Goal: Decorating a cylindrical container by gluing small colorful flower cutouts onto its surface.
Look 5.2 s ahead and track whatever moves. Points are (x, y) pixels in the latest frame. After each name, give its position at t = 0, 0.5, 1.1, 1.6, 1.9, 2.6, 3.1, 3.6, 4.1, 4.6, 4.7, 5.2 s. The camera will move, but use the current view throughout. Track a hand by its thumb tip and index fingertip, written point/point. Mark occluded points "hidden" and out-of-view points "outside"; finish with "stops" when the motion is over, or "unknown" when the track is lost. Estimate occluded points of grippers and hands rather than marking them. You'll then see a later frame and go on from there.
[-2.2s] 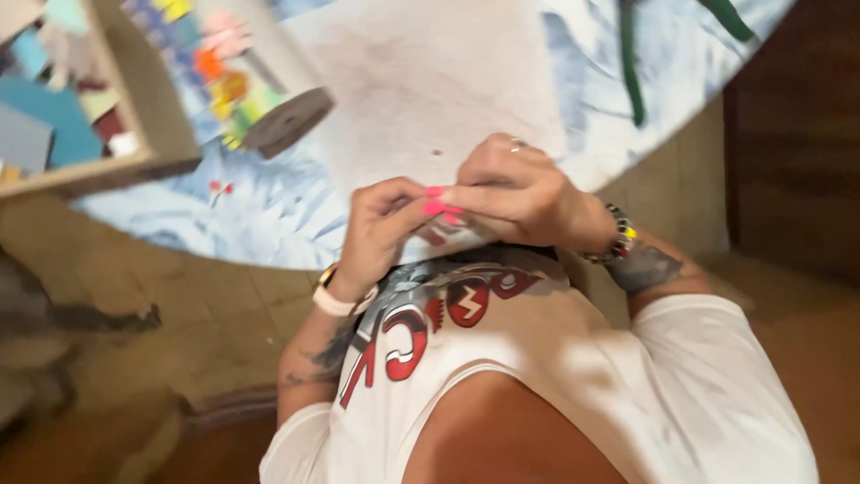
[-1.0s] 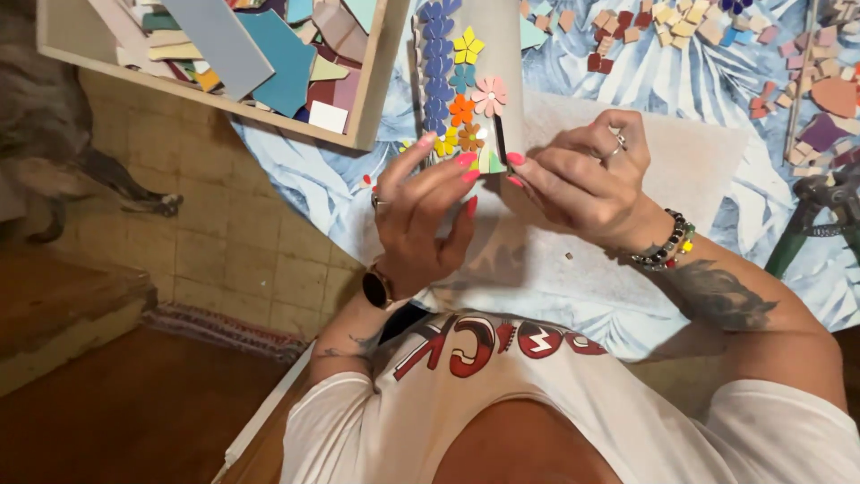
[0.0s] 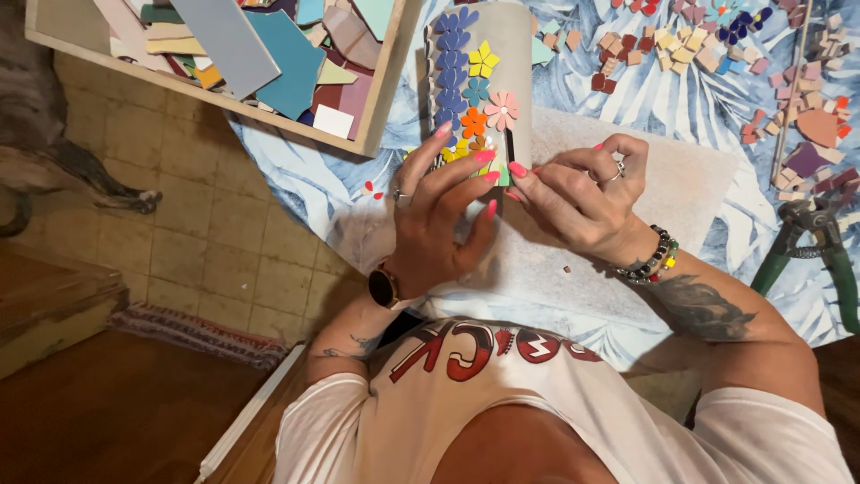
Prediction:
cylindrical container with flower mosaic: (480, 94) (484, 92) (490, 95) (494, 96) (495, 99) (503, 97) (509, 91) (498, 88) stops
small dark stem tile piece: (511, 177) (523, 175) (533, 181) (534, 181) (535, 182) (532, 173) stops
left hand: (499, 204)/(494, 180) (537, 179)/(480, 118) (530, 179)/(487, 108) (528, 179)/(484, 108) (531, 180)/(486, 111) (539, 197)/(486, 116) (479, 212)/(466, 194) (494, 195)/(445, 135) (488, 194)/(448, 137) stops
right hand: (518, 190)/(513, 175) (552, 188)/(540, 161) (540, 196)/(544, 185) (548, 193)/(544, 187) (549, 197)/(539, 186) (556, 183)/(551, 169) (546, 183)/(550, 158) (503, 183)/(538, 143) (501, 182)/(535, 146) (503, 183)/(535, 146) (505, 182)/(536, 146) (512, 175)/(525, 165)

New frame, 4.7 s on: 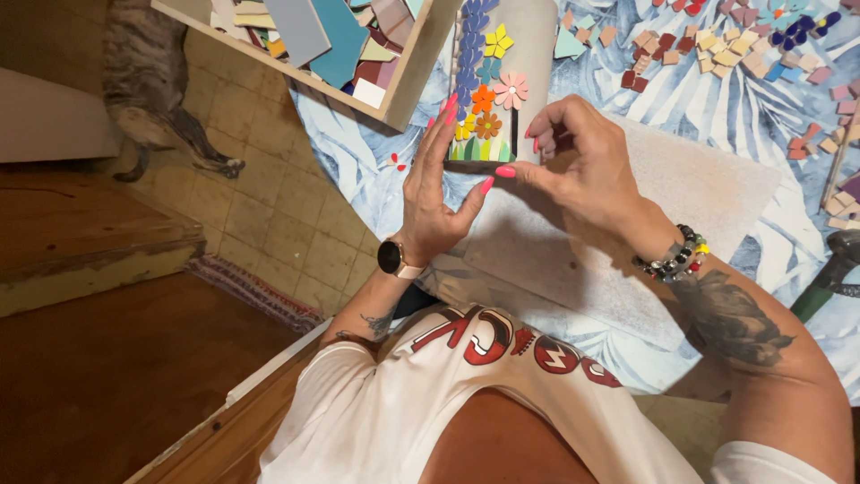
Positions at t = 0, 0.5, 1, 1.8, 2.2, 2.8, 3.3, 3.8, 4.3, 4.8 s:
right hand: (503, 168)/(537, 137) (508, 161)/(520, 152) (511, 162)/(521, 153) (516, 179)/(521, 161) stops

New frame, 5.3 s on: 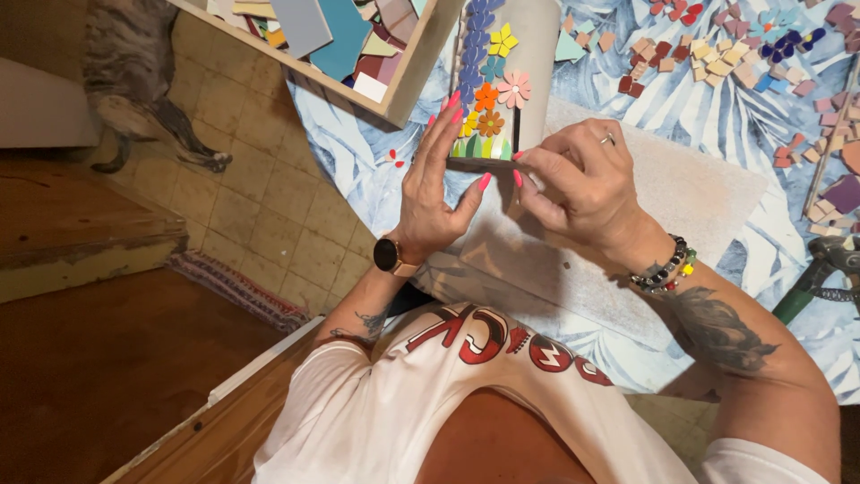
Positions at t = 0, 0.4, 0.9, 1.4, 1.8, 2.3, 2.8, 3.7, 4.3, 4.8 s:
cylindrical container with flower mosaic: (505, 79) (481, 76) (466, 87) (468, 91) (468, 91) (468, 90) (468, 90) (488, 103) stops
left hand: (486, 175)/(462, 117) (505, 180)/(465, 105) (521, 171)/(483, 84) (525, 174)/(484, 83) (524, 176)/(479, 81) (526, 175)/(478, 79) (524, 176)/(478, 80) (465, 267)/(453, 286) (424, 256)/(441, 240) (439, 247)/(447, 243)
right hand: (519, 171)/(524, 158) (544, 176)/(550, 152) (543, 199)/(539, 165) (539, 199)/(536, 168) (541, 196)/(537, 168) (547, 194)/(531, 172) (557, 196)/(543, 166) (652, 236)/(656, 237) (589, 284)/(592, 262) (562, 281)/(564, 276)

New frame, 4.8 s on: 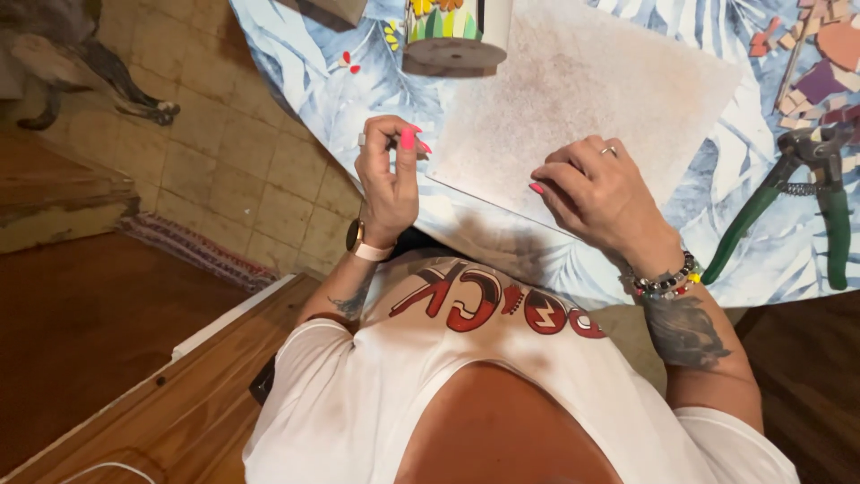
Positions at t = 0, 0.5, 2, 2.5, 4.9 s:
tiny brown tile chip: (535, 180) (578, 147) outside hidden hidden
left hand: (404, 135)/(413, 135) (405, 126)/(413, 131) (414, 142)/(423, 153) (408, 137)/(418, 153) (420, 141)/(427, 152)
right hand: (539, 180)/(541, 173) (575, 156)/(582, 141) outside outside unknown

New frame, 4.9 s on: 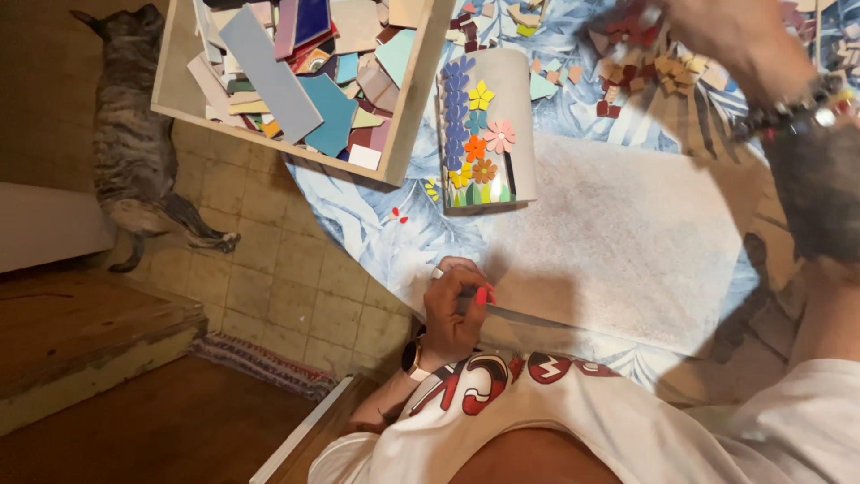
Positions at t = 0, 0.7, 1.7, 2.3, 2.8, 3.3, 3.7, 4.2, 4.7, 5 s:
light green leaf-shaped tile: hidden (520, 181) (525, 189) (526, 188) (550, 164) (566, 178) (537, 207) (543, 223) (545, 182) (587, 127)
left hand: (481, 291)/(487, 294) (481, 285)/(488, 292) (483, 287)/(488, 289) (485, 287)/(488, 289) (483, 284)/(488, 291) (497, 302)/(501, 299) (554, 256)/(523, 210) (546, 232)/(547, 200) (540, 211)/(505, 152) (537, 210)/(490, 153)

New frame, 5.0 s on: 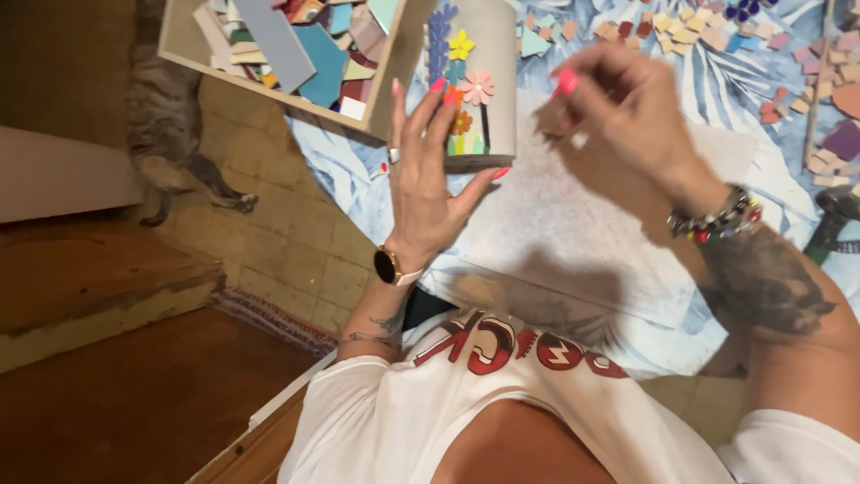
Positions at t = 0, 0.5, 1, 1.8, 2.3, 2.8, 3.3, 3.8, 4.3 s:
light green leaf-shaped tile: (556, 81) (542, 125) (511, 134) (495, 149) (496, 145) stops
left hand: (501, 164)/(450, 100) (486, 184)/(445, 130) (499, 172)/(447, 110) (509, 181)/(451, 109) (505, 176)/(460, 109) (503, 172)/(461, 110) (502, 175)/(454, 105) (443, 220)/(359, 157) (438, 217)/(359, 156)
right hand: (563, 81)/(556, 81) (549, 124)/(553, 115) (525, 134)/(518, 120) (491, 161)/(505, 147) (492, 156)/(507, 140) (491, 155)/(504, 137) (491, 149)/(501, 141) (493, 148)/(515, 128) (492, 151)/(513, 135)

